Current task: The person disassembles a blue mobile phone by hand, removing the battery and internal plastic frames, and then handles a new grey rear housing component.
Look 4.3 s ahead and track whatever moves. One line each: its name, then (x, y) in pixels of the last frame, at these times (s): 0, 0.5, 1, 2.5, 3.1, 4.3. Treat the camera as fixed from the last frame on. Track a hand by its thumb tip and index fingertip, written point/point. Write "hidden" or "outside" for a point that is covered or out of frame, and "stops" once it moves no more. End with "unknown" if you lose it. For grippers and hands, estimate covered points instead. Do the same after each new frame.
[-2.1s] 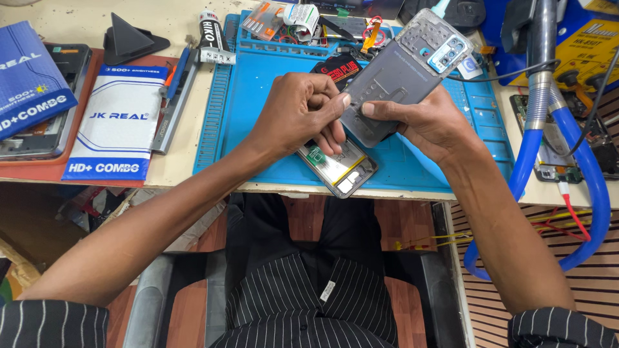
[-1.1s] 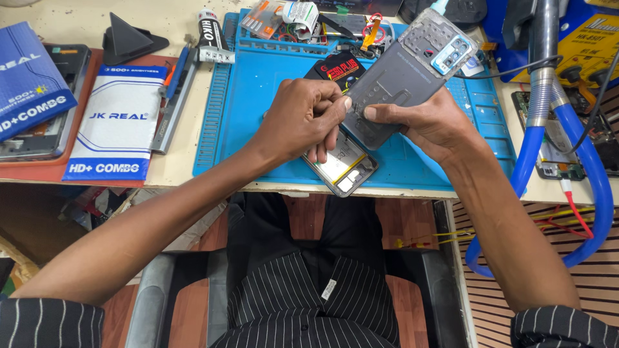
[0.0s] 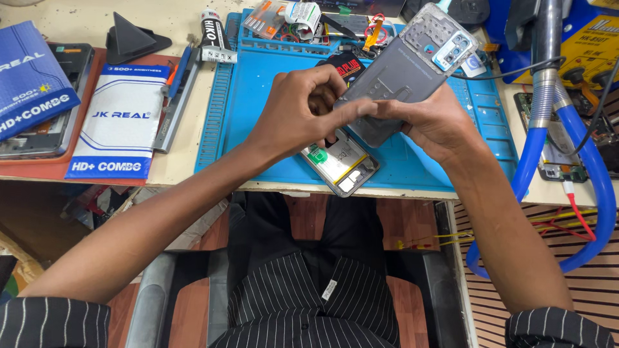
left hand: (360, 109)/(340, 107) (346, 96)/(337, 94) (333, 82)/(327, 86) (355, 85)/(339, 100) (346, 98)/(338, 112) (355, 98)/(352, 100)
right hand: (376, 109)/(380, 74) (376, 103)/(384, 67) (381, 97)/(387, 67) (373, 113)/(375, 79) (370, 112)/(374, 78) (375, 104)/(375, 71)

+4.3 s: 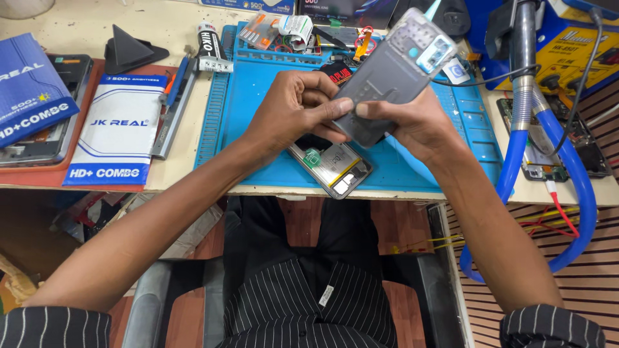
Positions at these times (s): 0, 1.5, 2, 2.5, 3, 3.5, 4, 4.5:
grey phone rear housing: (393, 77) (389, 88) (388, 90) (390, 85) (391, 83) (392, 81) stops
left hand: (348, 106)/(345, 108) (348, 108)/(334, 119) (345, 116)/(331, 124) (345, 124)/(339, 121) (347, 125)/(347, 111) (347, 109)/(339, 114) (345, 116)/(338, 117) (346, 103)/(341, 111)
right hand: (367, 112)/(367, 81) (361, 121)/(361, 91) (361, 123)/(362, 93) (363, 115)/(365, 87) (366, 104)/(367, 86) (367, 100)/(363, 86) (363, 105)/(364, 85) (366, 96)/(357, 85)

